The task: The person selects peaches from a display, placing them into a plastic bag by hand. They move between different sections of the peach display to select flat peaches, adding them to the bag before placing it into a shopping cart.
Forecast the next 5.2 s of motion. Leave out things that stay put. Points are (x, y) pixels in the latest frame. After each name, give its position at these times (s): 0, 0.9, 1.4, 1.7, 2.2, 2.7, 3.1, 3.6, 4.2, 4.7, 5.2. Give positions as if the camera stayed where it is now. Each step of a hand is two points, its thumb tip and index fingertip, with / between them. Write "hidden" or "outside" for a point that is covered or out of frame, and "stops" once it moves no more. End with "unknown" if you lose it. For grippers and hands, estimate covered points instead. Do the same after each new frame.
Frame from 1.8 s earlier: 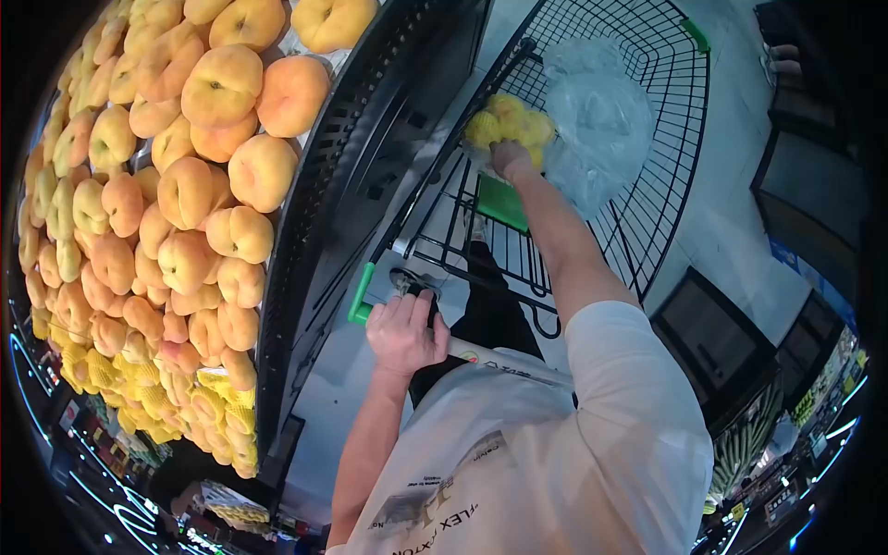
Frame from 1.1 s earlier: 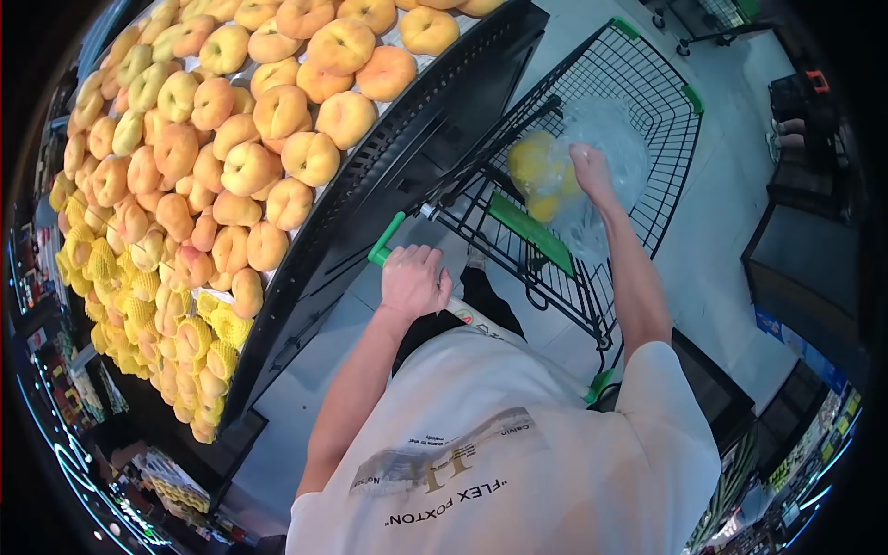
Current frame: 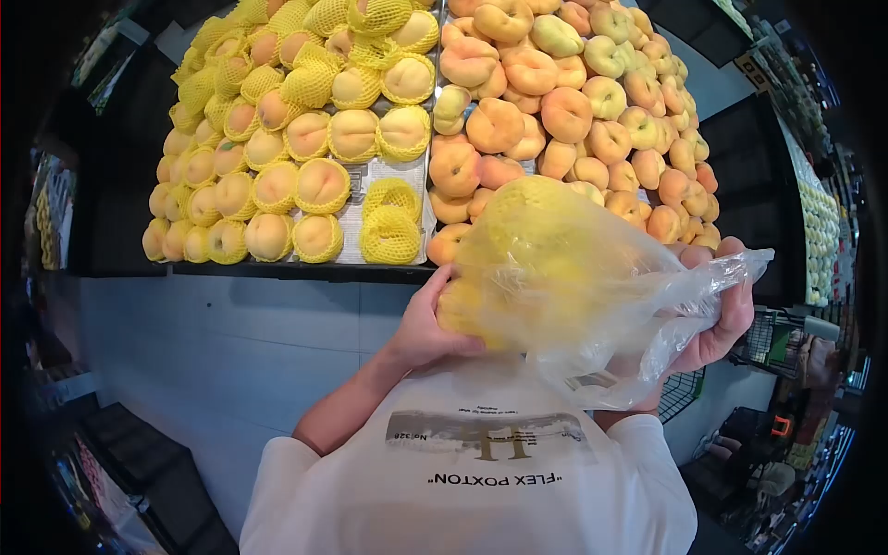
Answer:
clear plastic bag of peaches: (583, 284) (485, 182) (479, 182) (466, 176) (454, 188) (446, 198) (453, 196) (476, 194) (460, 175) (447, 185) (454, 178)
peach in yellow foam net: hidden (478, 184) (475, 190) (464, 179) (434, 189) (454, 200) (449, 208) (477, 186) (411, 87) (339, 158) (365, 175)
peach in yellow foam net: hidden (460, 140) (468, 133) (464, 120) (451, 128) (461, 137) (466, 138) (474, 133) (476, 129) stops
peach in loose yellow foam net: hidden hidden (432, 181) (428, 172) (422, 182) (424, 186) (426, 190) (442, 187) hidden hidden (429, 161)
peach in yellow foam net: (472, 305) (431, 240) (425, 243) (421, 237) (418, 237) (418, 239) (422, 244) (434, 243) (429, 242) stops
left hand: (485, 345)/(476, 264) (440, 280)/(421, 201) (419, 266)/(422, 201) (411, 257)/(419, 201) (330, 135)/(364, 136) (387, 84)/(404, 96) (421, 113)/(431, 126) (446, 150)/(444, 146) (425, 137)/(406, 80) (304, 162)/(332, 145) (375, 178)/(358, 164)
right hand: (733, 281)/(711, 227) (523, 161)/(545, 171) (531, 190)/(528, 120) (492, 189)/(488, 147) (488, 200)/(468, 181) (504, 215)/(490, 168) (490, 233)/(446, 176) (506, 225)/(490, 161) (448, 145)/(417, 47) (482, 184)/(477, 153) (481, 182)/(464, 147)

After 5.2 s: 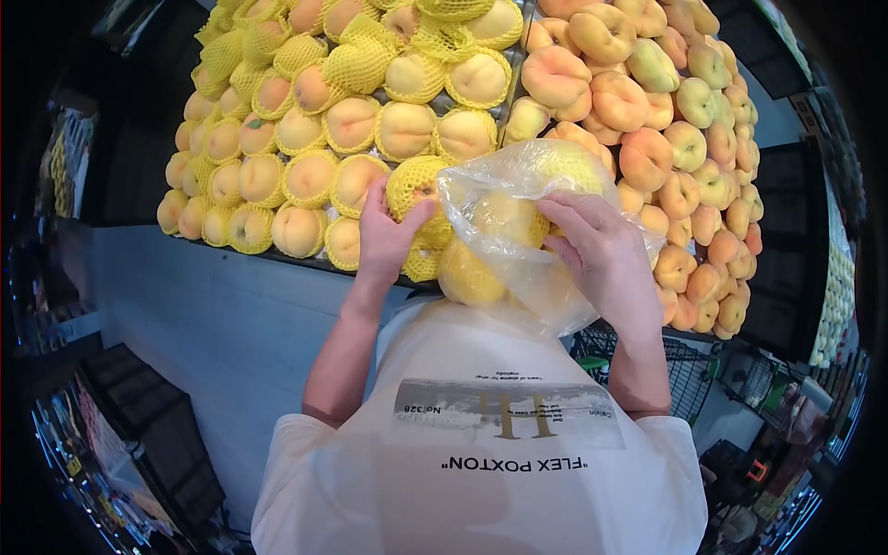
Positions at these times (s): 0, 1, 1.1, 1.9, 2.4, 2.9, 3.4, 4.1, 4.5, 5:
clear plastic bag of peaches: (527, 236) (532, 226) (533, 226) (532, 228) (537, 224) (540, 223) (549, 247) (545, 219) (545, 219) (511, 231)
peach in yellow foam net: (419, 194) (438, 211) (438, 211) (435, 194) (434, 193) (422, 187) stops
peach in yellow foam net: (569, 173) hidden hidden (566, 176) (590, 176) (572, 187) (572, 183) (515, 202) (372, 221) (411, 247)
left hand: (430, 200)/(409, 175) (448, 228)/(433, 174) (449, 231)/(432, 176) (446, 225)/(441, 167) (445, 219)/(438, 167) (482, 204)/(484, 160) (556, 240)/(549, 228) (541, 245)/(480, 142) (413, 252)/(351, 196) (424, 274)/(394, 220)
right hand: (556, 247)/(547, 208) (575, 204)/(550, 159) (577, 206)/(551, 161) (584, 203)/(559, 155) (586, 211)/(598, 139) (570, 222)/(574, 151) (563, 217)/(580, 144) (488, 280)/(551, 120) (559, 233)/(556, 211) (559, 253)/(545, 219)

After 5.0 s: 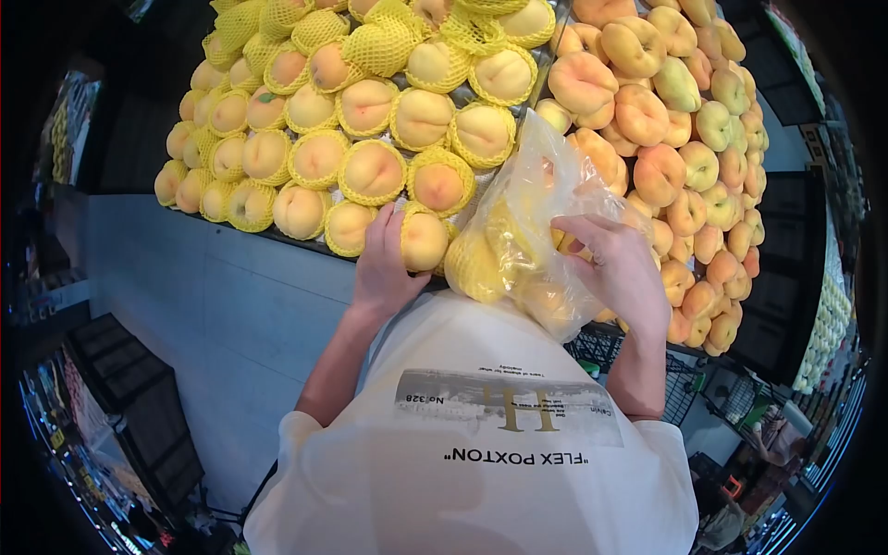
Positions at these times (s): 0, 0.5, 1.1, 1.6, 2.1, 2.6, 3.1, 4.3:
clear plastic bag of peaches: (530, 236) (532, 238) (545, 231) (555, 267) (555, 267) (544, 240) (541, 237) (570, 234)
peach in loose yellow foam net: (516, 236) (526, 240) (537, 223) (547, 206) (525, 212) (446, 152) (461, 92) (447, 106)
left hand: (429, 267)/(404, 210) (428, 266)/(392, 213) (549, 246)/(555, 203) (547, 260)/(533, 176) (519, 248)/(510, 168) (451, 181)/(432, 123) (482, 123)/(469, 63) (551, 246)/(568, 233)
right hand: (571, 260)/(561, 226) (534, 270)/(538, 215) (532, 251)/(521, 211) (536, 241)/(568, 172) (515, 256)/(544, 180) (550, 257)/(558, 226) (570, 277)/(574, 246) (616, 261)/(620, 254)

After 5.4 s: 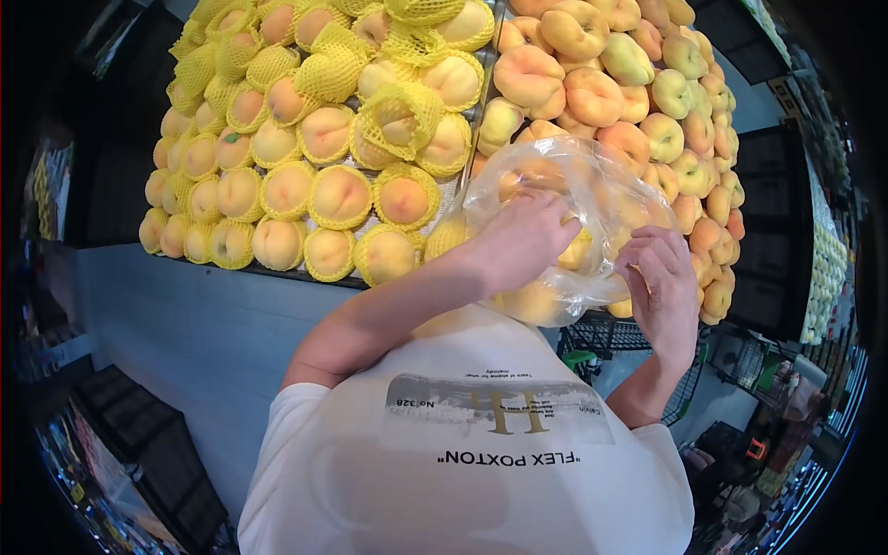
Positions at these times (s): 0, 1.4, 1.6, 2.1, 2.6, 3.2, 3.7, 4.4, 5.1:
clear plastic bag of peaches: (562, 229) (540, 229) (539, 227) (517, 222) (519, 223) (520, 225) (529, 213) (519, 215) (516, 216)
peach in yellow foam net: (566, 243) (553, 237) (549, 235) (532, 226) (533, 222) (533, 232) (526, 233) (304, 169) (333, 145)
left hand: (546, 248)/(568, 228) (546, 250)/(578, 234) (531, 259)/(572, 226) (520, 249)/(567, 207) (511, 254)/(544, 197) (514, 260)/(551, 209) (506, 270)/(548, 200) (332, 184)/(273, 149) (364, 296)/(351, 295)
right hand: (628, 271)/(633, 262) (583, 257)/(599, 222) (598, 243)/(598, 224) (606, 223)/(594, 217) (617, 221)/(603, 210) (568, 228)/(572, 205) (591, 211)/(578, 196) (584, 221)/(580, 209) (572, 244)/(581, 222)

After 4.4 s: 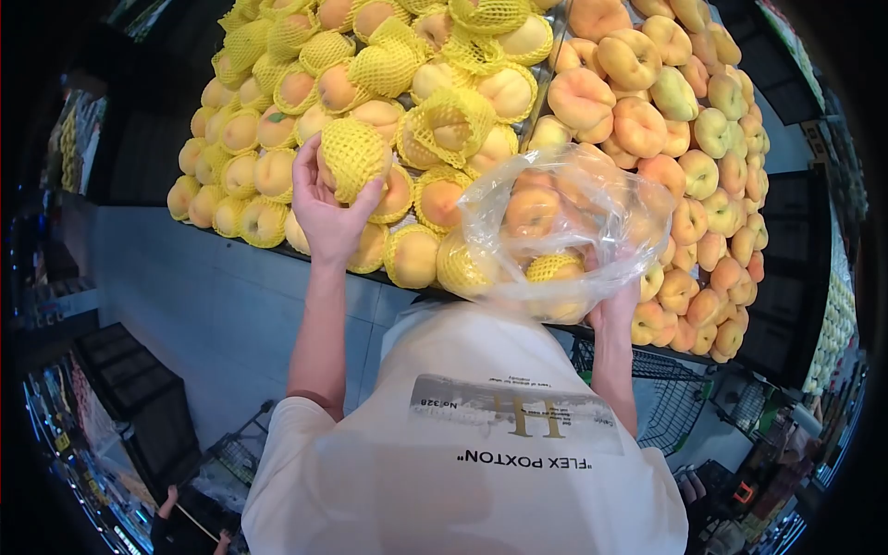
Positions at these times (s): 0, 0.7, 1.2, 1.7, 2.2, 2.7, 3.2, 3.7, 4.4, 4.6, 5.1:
clear plastic bag of peaches: (555, 233) (556, 235) (554, 234) (557, 236) (547, 245) (544, 249) (552, 250) (555, 244) (552, 231) (552, 233) (554, 253)
peach in yellow foam net: (352, 160) (382, 139) stops
left hand: (383, 179)/(325, 135) (394, 292)/(381, 289) (432, 327)/(432, 322) (443, 314)/(439, 317) (412, 297)/(413, 302) (395, 294)/(401, 301) (385, 329)/(408, 337) (395, 331)/(416, 342) (458, 287)/(474, 282) (557, 288)/(583, 276) (531, 310)/(576, 264)
right hand: (615, 247)/(613, 234) (602, 268)/(612, 247) (581, 278)/(599, 247) (590, 279)/(608, 253) (588, 300)/(611, 286) (586, 296)/(603, 282) (589, 299)/(604, 284) (590, 298)/(605, 277) (599, 280)/(591, 274) (605, 282)/(594, 278) (609, 287)/(600, 261)

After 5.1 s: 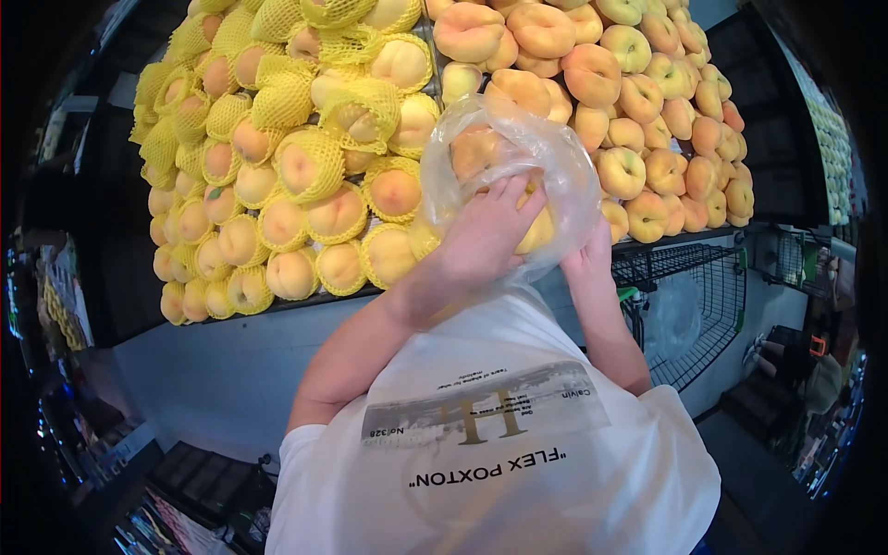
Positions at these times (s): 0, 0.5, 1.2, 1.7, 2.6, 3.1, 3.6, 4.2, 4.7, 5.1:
clear plastic bag of peaches: (511, 187) (470, 160) (470, 160) (457, 177) (457, 177) (460, 188) (477, 185) (462, 186) (465, 202) (462, 204)
pale peach in yellow foam net: (524, 222) (482, 200) (364, 198) (322, 239) (298, 288) (252, 193) (255, 186) (244, 200) stops
left hand: (522, 255)/(543, 189) (507, 244)/(488, 164) (429, 228)/(333, 167) (309, 287)/(276, 212) (303, 316)/(265, 254) (279, 192)/(223, 180) (282, 194)/(232, 162) (437, 273)/(443, 244) (456, 261)/(468, 235) (438, 269)/(454, 225)
right hand: (589, 195)/(567, 175) (575, 164)/(545, 148) (576, 154)/(568, 162) (681, 206)/(690, 191) (393, 317)/(335, 245) (471, 288)/(436, 236) (508, 244)/(481, 226) (471, 327)/(455, 318) (472, 334)/(457, 321) (471, 325)/(457, 317)

